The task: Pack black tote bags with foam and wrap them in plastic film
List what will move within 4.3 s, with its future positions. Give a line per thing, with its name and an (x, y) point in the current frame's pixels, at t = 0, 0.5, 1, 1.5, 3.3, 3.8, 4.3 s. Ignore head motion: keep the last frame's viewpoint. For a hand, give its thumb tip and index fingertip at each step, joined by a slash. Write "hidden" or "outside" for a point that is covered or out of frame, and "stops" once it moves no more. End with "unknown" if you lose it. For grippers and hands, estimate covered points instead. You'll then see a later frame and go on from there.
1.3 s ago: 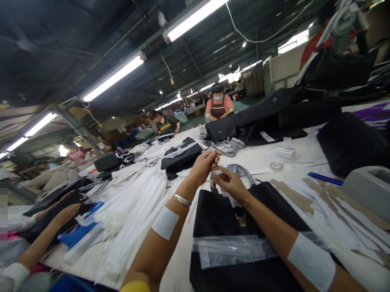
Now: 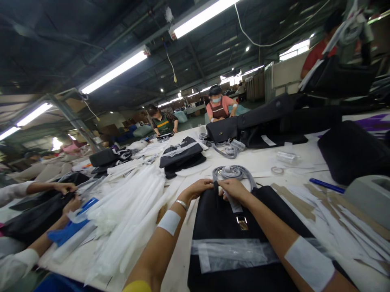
black tote bag with gold clasp: (250, 238) (250, 238) (250, 238) (250, 238) (239, 230) (236, 223) (189, 137)
left hand: (217, 187)/(218, 185) (198, 180)/(200, 180) (213, 179)/(212, 167) (214, 185)/(215, 167) (198, 247)/(194, 228) (192, 234)/(199, 226) (148, 146)/(153, 145)
right hand: (215, 183)/(218, 190) (224, 193)/(224, 186) (216, 184)/(216, 178) (219, 178)/(221, 176) unknown

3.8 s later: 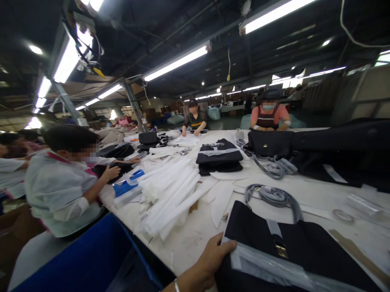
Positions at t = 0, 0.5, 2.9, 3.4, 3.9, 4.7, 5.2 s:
black tote bag with gold clasp: (286, 255) (251, 149) (219, 149) stops
black tote bag with gold clasp: hidden hidden hidden (341, 140) (331, 218) (303, 283) (296, 281)
left hand: (238, 243)/(240, 237) (208, 147)/(209, 146) (262, 232)/(264, 229) (309, 166)/(309, 157) (286, 231)/(315, 227) (240, 253)/(233, 238) (241, 233)/(233, 231)

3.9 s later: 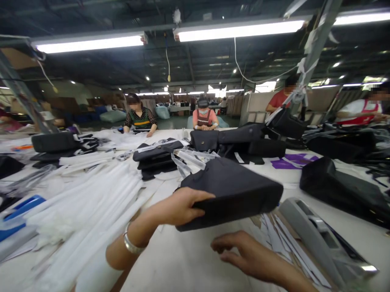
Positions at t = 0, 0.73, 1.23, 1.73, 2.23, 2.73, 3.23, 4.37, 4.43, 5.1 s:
black tote bag with gold clasp: (229, 191) (221, 243) (219, 243) (222, 244) (214, 243) (218, 244) (216, 239) stops
left hand: (203, 213)/(219, 202) (176, 248)/(172, 236) (181, 227)/(175, 227) (215, 248)/(212, 227) (212, 246)/(212, 228) (211, 246)/(212, 227) (212, 244)/(212, 227) (114, 226)/(116, 218) (108, 226)/(111, 220) (114, 198)/(110, 190)
right hand: (221, 254)/(212, 245) (266, 253)/(263, 235) (249, 225)/(249, 223) (251, 223)/(247, 218) (219, 226)/(213, 223) (221, 198)/(217, 191) (207, 206)/(204, 203) (178, 202)/(175, 201) (177, 202)/(174, 202) (183, 195)/(179, 193)

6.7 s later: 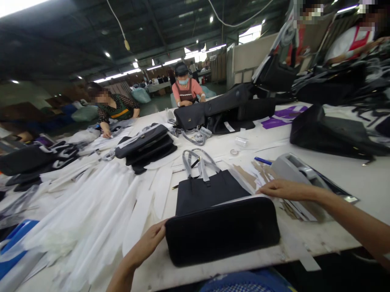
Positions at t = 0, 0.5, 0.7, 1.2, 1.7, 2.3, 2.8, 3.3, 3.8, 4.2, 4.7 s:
black tote bag with gold clasp: (219, 219) (221, 219) (221, 219) (225, 217) (226, 216) (224, 218) (225, 215) (228, 190) (219, 198) (221, 204) (222, 205)
clear plastic film strip: hidden hidden hidden hidden hidden (306, 202) (282, 177) (256, 150) (77, 272) outside (129, 263)
left hand: (170, 224)/(179, 218) (175, 228)/(178, 219) (174, 225)/(173, 218) (176, 226)/(172, 214) (202, 222)/(206, 208) (212, 220)/(213, 206) (206, 216)/(207, 202) (203, 202)/(200, 186) (218, 208)/(223, 204) (209, 256)/(215, 257) (150, 238)/(152, 234)
right hand: (259, 194)/(263, 203) (266, 205)/(265, 212) (270, 205)/(259, 202) (258, 205)/(258, 203) (259, 202)/(261, 201) (293, 219)/(291, 223) unknown

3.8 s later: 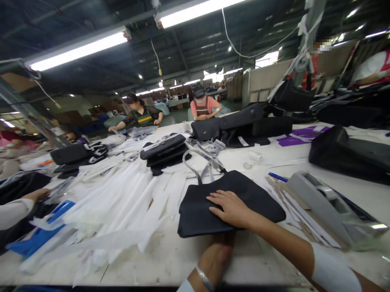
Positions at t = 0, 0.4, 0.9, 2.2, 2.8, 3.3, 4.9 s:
black tote bag with gold clasp: (230, 204) (228, 210) stops
clear plastic film strip: (110, 241) (114, 285) (144, 249) (169, 190) (233, 209) (242, 209) (223, 210)
left hand: (229, 213)/(234, 211) (218, 254)/(223, 259) (164, 231)/(166, 228) (189, 201)/(188, 197) (236, 209)/(247, 204) (252, 209)/(253, 195) (228, 215)/(235, 208)
right hand: (210, 209)/(206, 197) (215, 221)/(210, 206) (217, 223)/(213, 208) (219, 220)/(213, 210) (227, 222)/(218, 214) unknown

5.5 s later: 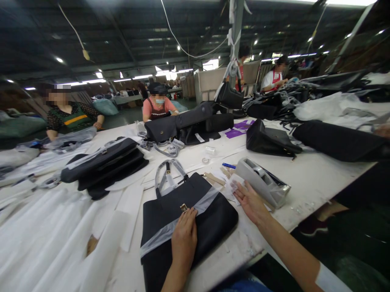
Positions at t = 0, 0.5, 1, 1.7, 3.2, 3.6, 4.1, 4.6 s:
left hand: (191, 221)/(198, 210) (184, 215)/(187, 209) (170, 216)/(168, 211) (170, 211)/(169, 205) (202, 217)/(210, 208) (200, 219)/(209, 206) (206, 221)/(211, 206) (205, 221)/(210, 205)
right hand: (239, 183)/(243, 176) (215, 190)/(227, 174) (200, 211)/(194, 209) (179, 236)/(170, 226) (217, 218)/(218, 206) (224, 201)/(222, 203) (228, 196)/(226, 197) (227, 200)/(221, 191)

